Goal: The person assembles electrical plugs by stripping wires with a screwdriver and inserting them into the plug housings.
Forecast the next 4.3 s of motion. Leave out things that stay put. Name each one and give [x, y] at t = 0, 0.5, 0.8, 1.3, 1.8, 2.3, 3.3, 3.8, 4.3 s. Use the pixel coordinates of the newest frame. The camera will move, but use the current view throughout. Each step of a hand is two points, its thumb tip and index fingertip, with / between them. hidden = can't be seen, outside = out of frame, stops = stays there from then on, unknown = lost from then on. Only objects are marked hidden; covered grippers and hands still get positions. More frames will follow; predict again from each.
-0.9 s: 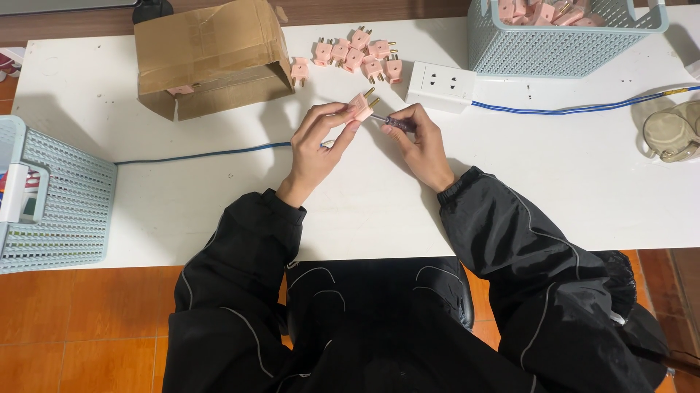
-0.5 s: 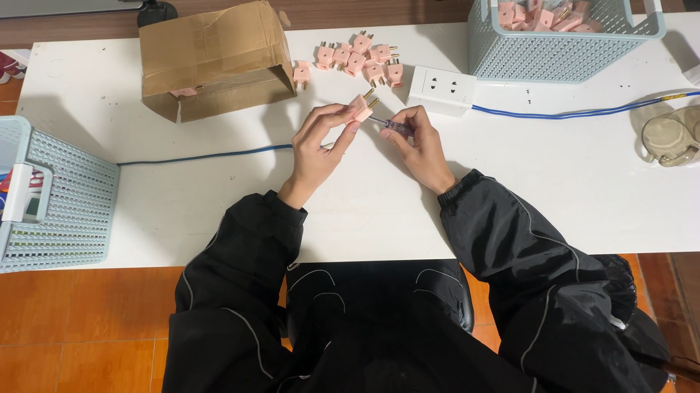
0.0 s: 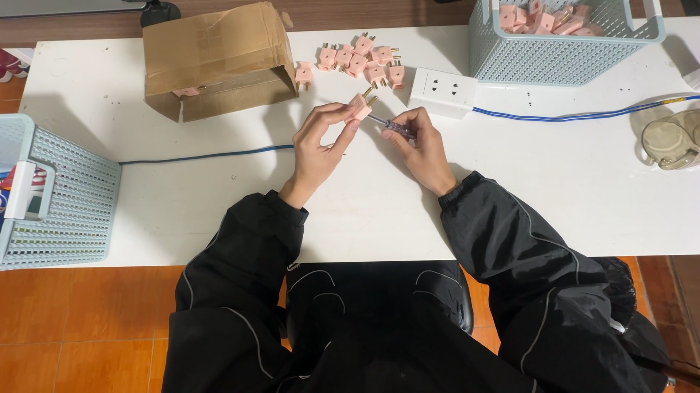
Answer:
clear-handled tester screwdriver: [393, 127] [385, 127] [385, 125] [385, 126] [383, 137] [387, 131] [444, 103] stops
left hand: [355, 121]/[353, 111] [353, 122]/[351, 113] [353, 121]/[350, 112] [350, 119]/[346, 113] [343, 117]/[344, 111] [341, 119]/[338, 108] unknown
right hand: [385, 131]/[394, 122] [383, 132]/[393, 123] [394, 122]/[388, 127] [385, 129]/[383, 128] [389, 128]/[376, 141] [388, 122]/[388, 107] unknown

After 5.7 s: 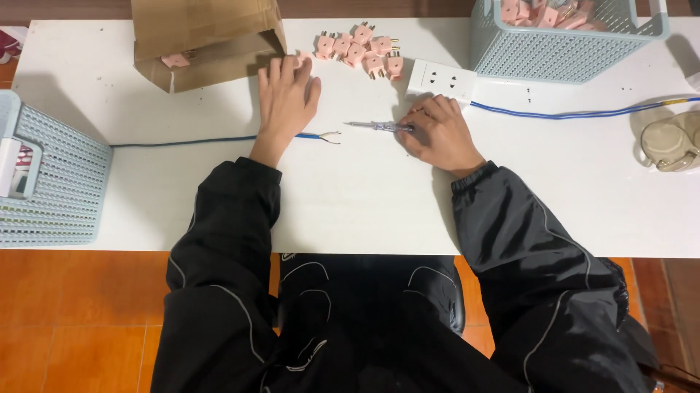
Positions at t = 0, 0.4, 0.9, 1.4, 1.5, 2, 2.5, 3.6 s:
pink two-pin plug: [302, 60] [317, 77] [336, 77] [367, 129] [368, 136] [377, 153] [376, 154] [371, 155]
clear-handled tester screwdriver: [382, 126] [387, 126] [420, 103] [444, 111] [435, 119] [414, 132] [410, 130] [397, 140]
left hand: [315, 77]/[308, 61] [320, 90]/[314, 78] [340, 94]/[331, 65] [369, 147]/[368, 125] [370, 152]/[370, 129] [378, 166]/[381, 146] [382, 166]/[382, 146] [382, 168]/[381, 153]
right hand: [399, 132]/[402, 124] [402, 134]/[404, 126] [434, 91]/[429, 90] [460, 102]/[463, 97] [452, 112]/[456, 104] [425, 131]/[424, 118] [422, 126]/[418, 106] [389, 149]/[399, 128]

